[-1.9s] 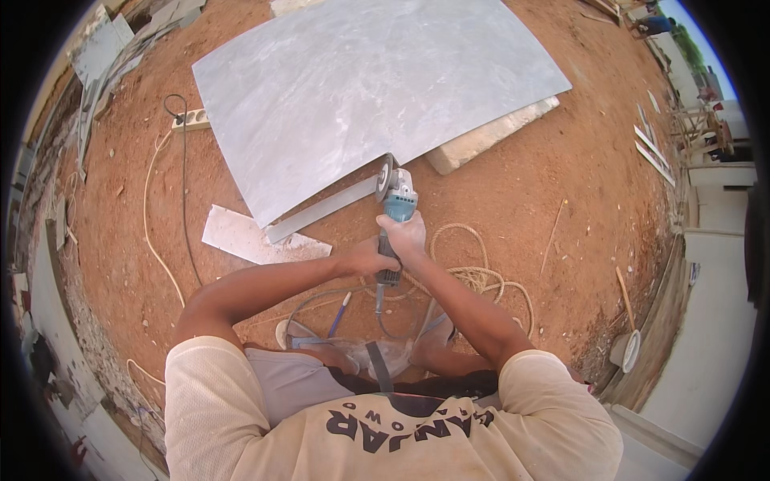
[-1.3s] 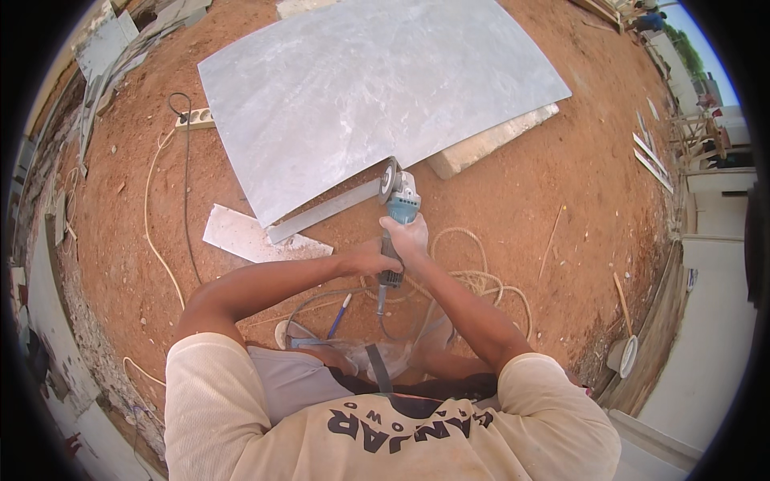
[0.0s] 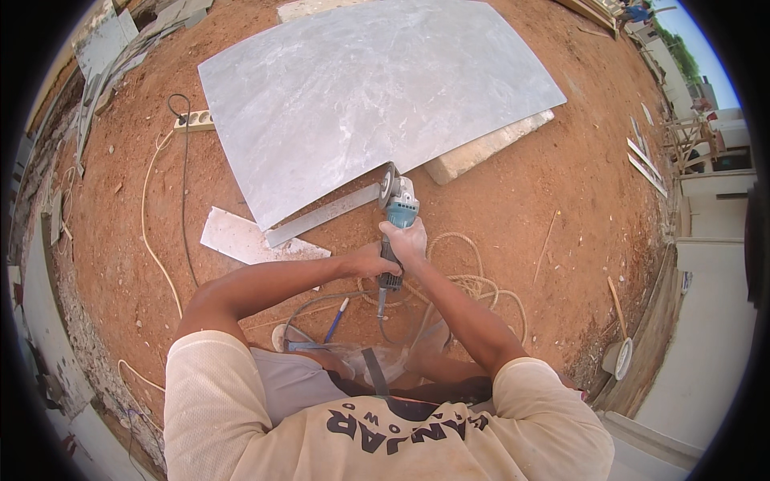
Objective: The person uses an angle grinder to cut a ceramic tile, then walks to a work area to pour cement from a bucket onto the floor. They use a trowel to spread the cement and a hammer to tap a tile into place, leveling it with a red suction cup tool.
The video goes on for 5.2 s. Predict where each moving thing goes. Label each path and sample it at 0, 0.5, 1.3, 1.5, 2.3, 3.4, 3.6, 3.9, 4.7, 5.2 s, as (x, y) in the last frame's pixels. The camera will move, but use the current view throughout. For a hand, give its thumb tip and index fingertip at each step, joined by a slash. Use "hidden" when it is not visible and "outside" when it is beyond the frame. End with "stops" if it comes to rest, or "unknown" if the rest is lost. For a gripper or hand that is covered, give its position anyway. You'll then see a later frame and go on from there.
teal angle grinder: (399, 220) (399, 220) (398, 219) (398, 219) (394, 223) (400, 221) (411, 215) (414, 191) (315, 185) (182, 222)
left hand: (399, 273)/(401, 265) (399, 272)/(399, 264) (398, 271)/(399, 264) (397, 271)/(398, 263) (394, 275)/(396, 266) (397, 280)/(396, 259) (397, 280)/(401, 249) (391, 271)/(394, 213) (345, 234)/(328, 210) (216, 233)/(209, 233)
right hand: (384, 223)/(404, 225) (385, 224)/(403, 224) (383, 223)/(402, 224) (383, 223)/(401, 224) (378, 226)/(399, 227) (387, 225)/(404, 224) (399, 213)/(409, 210) (413, 176)/(409, 181) (310, 179)/(306, 186) (283, 210)/(287, 183)

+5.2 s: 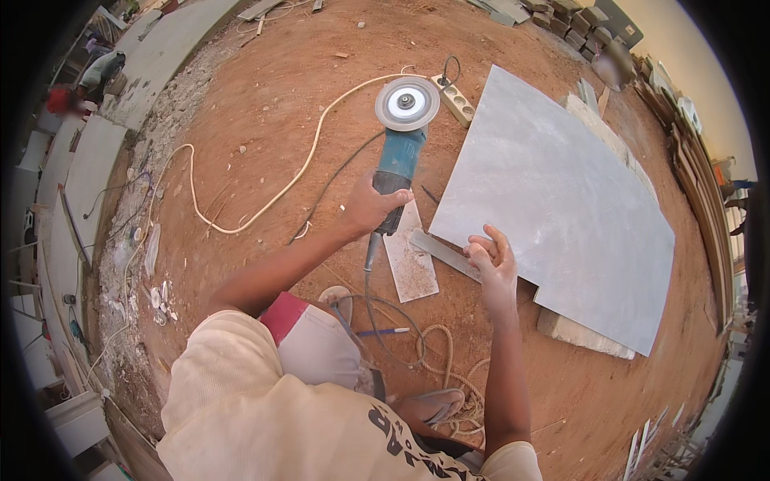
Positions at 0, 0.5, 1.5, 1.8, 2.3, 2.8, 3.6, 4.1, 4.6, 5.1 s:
teal angle grinder: (398, 156) (269, 126) (274, 133) stops
left hand: (412, 196)/(400, 185) (286, 137)/(274, 147) (290, 139)/(263, 150) (292, 145)/(262, 155) (287, 213)/(270, 213) (200, 433)/(203, 432) outside outside outside outside
right hand: (474, 245)/(486, 228) (477, 250)/(486, 237) (471, 240)/(481, 227) (492, 249)/(501, 235) (559, 318)/(563, 307) (595, 438)/(592, 428) (546, 337)/(552, 329) (120, 400)/(128, 400) (128, 389)/(139, 379) (100, 411)/(103, 400)

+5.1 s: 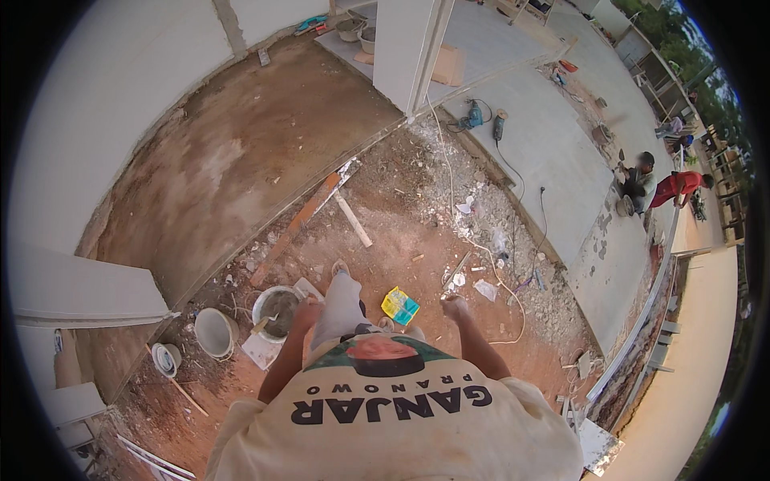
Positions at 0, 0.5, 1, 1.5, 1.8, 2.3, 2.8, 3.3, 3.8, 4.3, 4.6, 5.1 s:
left hand: (321, 305)/(317, 306) (274, 274)/(274, 275) (277, 211)/(276, 217) (250, 128)/(248, 135) (241, 96)/(237, 105) (232, 86)/(228, 95) (233, 74)/(233, 74) (255, 37)/(255, 37) (284, 26)/(287, 26) (325, 8)/(323, 10) (321, 11)/(319, 11) (314, 26)/(317, 27)
right hand: (441, 302)/(444, 304) (418, 226)/(424, 229) (382, 186)/(391, 192) (338, 95)/(345, 100) (335, 67)/(340, 72) (338, 62)/(342, 69) (313, 49)/(316, 56) (336, 45)/(339, 51) (337, 56)/(338, 62) (281, 62)/(277, 70) (258, 54)/(254, 61) (235, 74)/(233, 82)

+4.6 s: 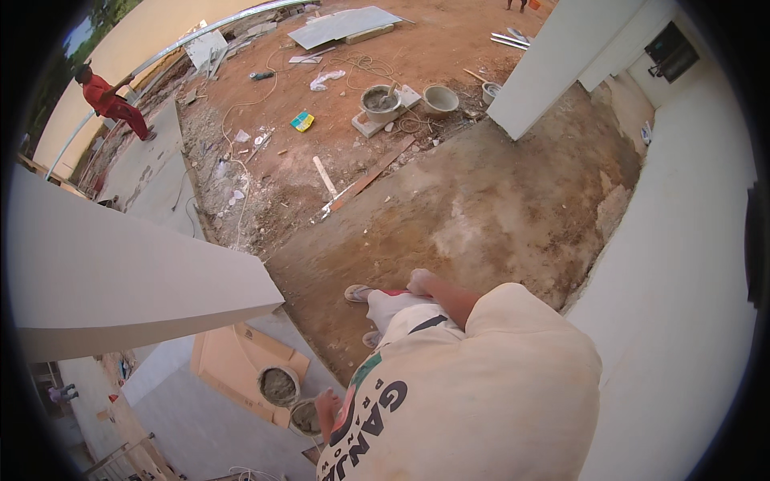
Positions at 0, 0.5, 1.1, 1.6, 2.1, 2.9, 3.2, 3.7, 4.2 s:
wooden-handled trowel: (389, 95) (389, 95) (389, 95) (389, 95) (389, 95) (389, 95) (389, 95) (386, 98) (392, 80)
left hand: (331, 389)/(336, 395) (344, 370)/(340, 367) (373, 315)/(372, 320) (380, 365)/(376, 366) (411, 236)/(408, 244) (442, 160)/(422, 172) (456, 156)/(431, 168) (468, 145)/(445, 161) (473, 148)/(453, 162)
right hand: (411, 290)/(418, 286) (438, 263)/(441, 260) (471, 245)/(476, 245) (482, 244)/(485, 243) (500, 189)/(502, 190) (465, 104)/(467, 103) (427, 89)/(425, 86) (395, 89)/(394, 89) (403, 76)/(407, 75)

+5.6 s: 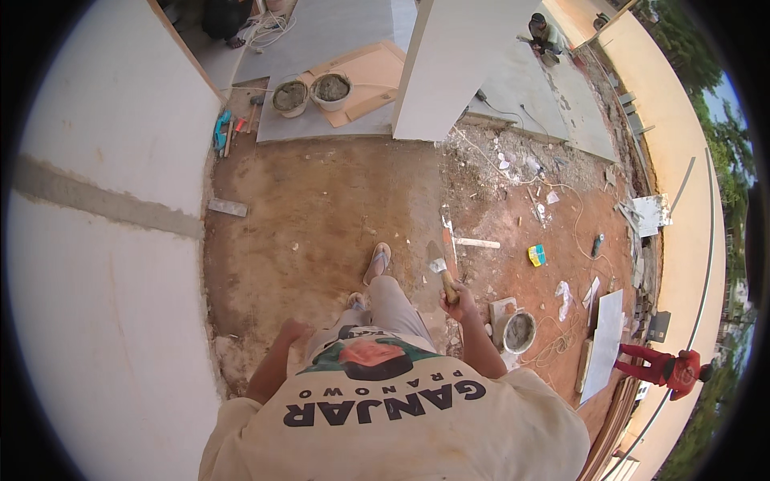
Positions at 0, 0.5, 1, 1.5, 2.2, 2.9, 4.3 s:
wooden-handled trowel: (440, 268) (416, 200) (401, 164) (373, 170) (390, 163) (365, 188) (362, 185)
white cement bucket with wire handle: (331, 90) (331, 90) (331, 90) (331, 90) (331, 90) (325, 88) (374, 162)
left hand: (309, 328)/(304, 326) (288, 292)/(289, 293) (276, 246)/(275, 260) (265, 242)/(272, 248) (314, 165)/(314, 166) (326, 77)/(320, 85) (374, 138)/(367, 139)
right hand: (453, 283)/(444, 286) (424, 222)/(419, 225) (414, 193)/(408, 197) (388, 196)/(386, 201) (400, 189)/(398, 192) (369, 211)/(371, 212) (399, 179)/(387, 169)

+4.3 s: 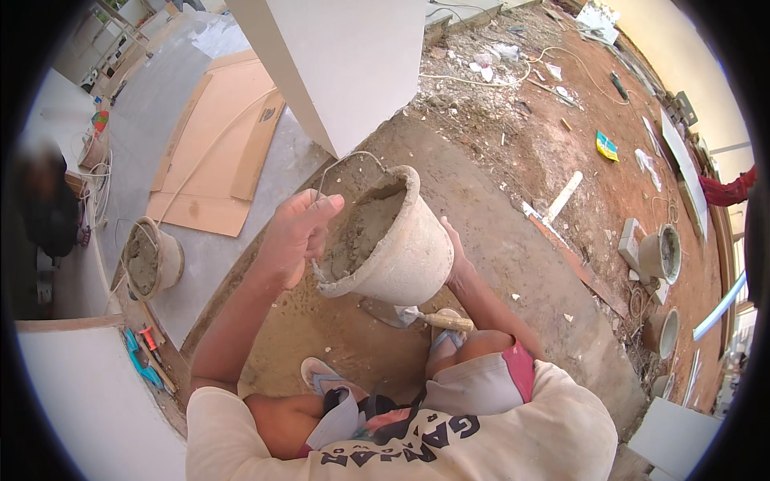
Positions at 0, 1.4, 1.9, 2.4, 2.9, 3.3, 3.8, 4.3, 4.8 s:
wooden-handled trowel: (411, 315) (411, 315) (410, 314) (415, 206) (371, 201) (385, 191) (371, 200) (355, 215) (355, 213)
white cement bucket with wire handle: (383, 238) (385, 163) (332, 242) (269, 281) (253, 326) stops
left hand: (338, 199)/(322, 218) (318, 147)/(327, 156) (337, 282)/(304, 269) (283, 330)/(266, 315) (275, 335)/(263, 296) outside/(284, 471) outside outside outside/(258, 466)
right hand: (442, 216)/(409, 219) (459, 128)/(461, 125) (440, 330)/(443, 310) (445, 247)/(452, 228) (404, 225)/(410, 212) (418, 217)/(426, 201) (406, 212)/(415, 207) (400, 223)/(406, 224) (390, 222)/(397, 229)

